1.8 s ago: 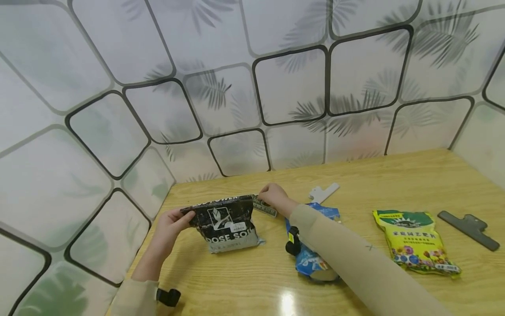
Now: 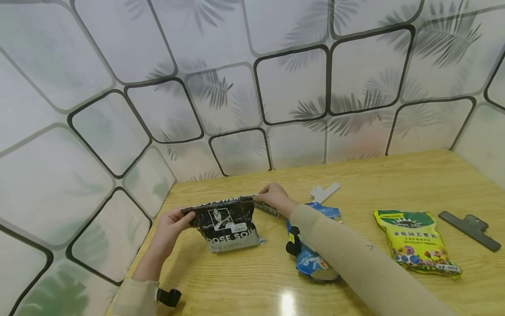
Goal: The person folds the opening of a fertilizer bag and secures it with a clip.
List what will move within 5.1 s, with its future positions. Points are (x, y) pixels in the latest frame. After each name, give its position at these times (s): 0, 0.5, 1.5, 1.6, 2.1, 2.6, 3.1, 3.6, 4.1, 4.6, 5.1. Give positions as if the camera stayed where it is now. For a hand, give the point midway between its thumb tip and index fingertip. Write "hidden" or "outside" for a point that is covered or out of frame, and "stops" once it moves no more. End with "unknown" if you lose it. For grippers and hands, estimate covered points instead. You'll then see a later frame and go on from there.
patterned crown-handle bag clip: (261, 205) (260, 205) (258, 203) (258, 203) (258, 204) (258, 204) (258, 203) (258, 203) (255, 202) (252, 199) (249, 193)
right hand: (256, 197) (255, 196) (253, 194) (253, 194) (253, 195) (251, 195) (251, 194) (251, 193) (248, 192) (245, 190) (243, 185)

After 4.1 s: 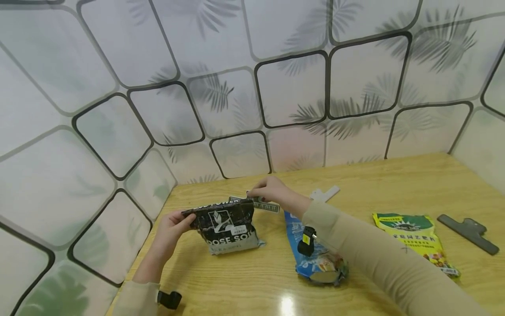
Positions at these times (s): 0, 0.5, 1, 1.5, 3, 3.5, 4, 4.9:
patterned crown-handle bag clip: (255, 204) (252, 200) (250, 195) (249, 193) (243, 190) (239, 190) (231, 197) (221, 202)
right hand: (248, 194) (246, 191) (244, 186) (243, 185) (234, 181) (230, 182) (226, 191) (218, 197)

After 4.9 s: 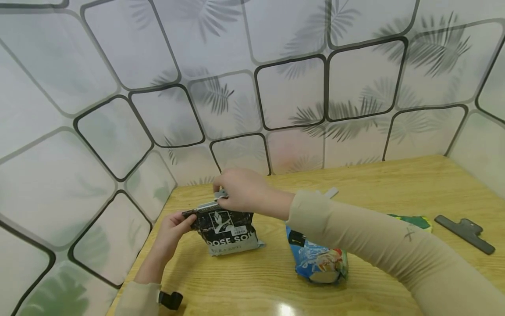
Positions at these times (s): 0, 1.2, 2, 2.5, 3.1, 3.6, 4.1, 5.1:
patterned crown-handle bag clip: (221, 203) (211, 206) (210, 206) (211, 203) (216, 207) stops
right hand: (218, 198) (210, 205) stops

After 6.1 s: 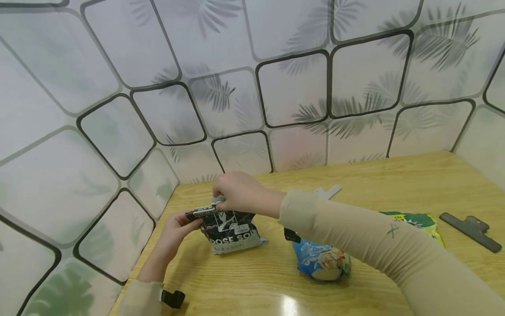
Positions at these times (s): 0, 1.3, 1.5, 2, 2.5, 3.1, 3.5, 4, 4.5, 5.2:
right hand: (216, 205) (221, 206) (226, 207) (232, 207) (238, 209) (247, 212) (249, 213) stops

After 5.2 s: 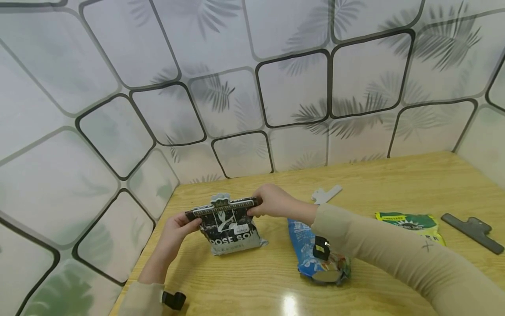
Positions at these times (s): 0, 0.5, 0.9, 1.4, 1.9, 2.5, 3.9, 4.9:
patterned crown-handle bag clip: (222, 205) (222, 205) (222, 204) (225, 202) (227, 201) (229, 204) (234, 202) (237, 204)
left hand: (204, 219) (203, 219) (203, 218) (204, 214) (205, 215) (207, 215) (213, 214) (214, 216)

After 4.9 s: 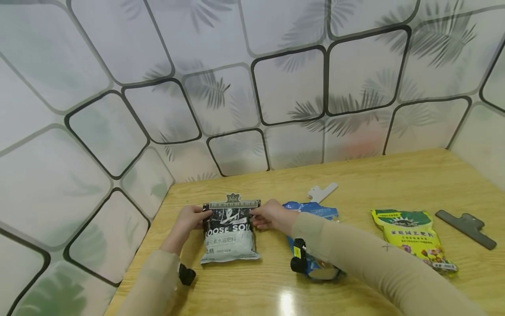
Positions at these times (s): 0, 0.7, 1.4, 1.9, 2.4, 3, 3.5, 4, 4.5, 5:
left hand: (210, 215) (210, 217) (211, 218) (211, 219) (212, 218) (209, 218) (205, 216) (206, 209) (218, 204) (231, 202)
right hand: (251, 214) (250, 215) (252, 215) (253, 214) (253, 214) (254, 214) (255, 214) (261, 206) (274, 199) (286, 198)

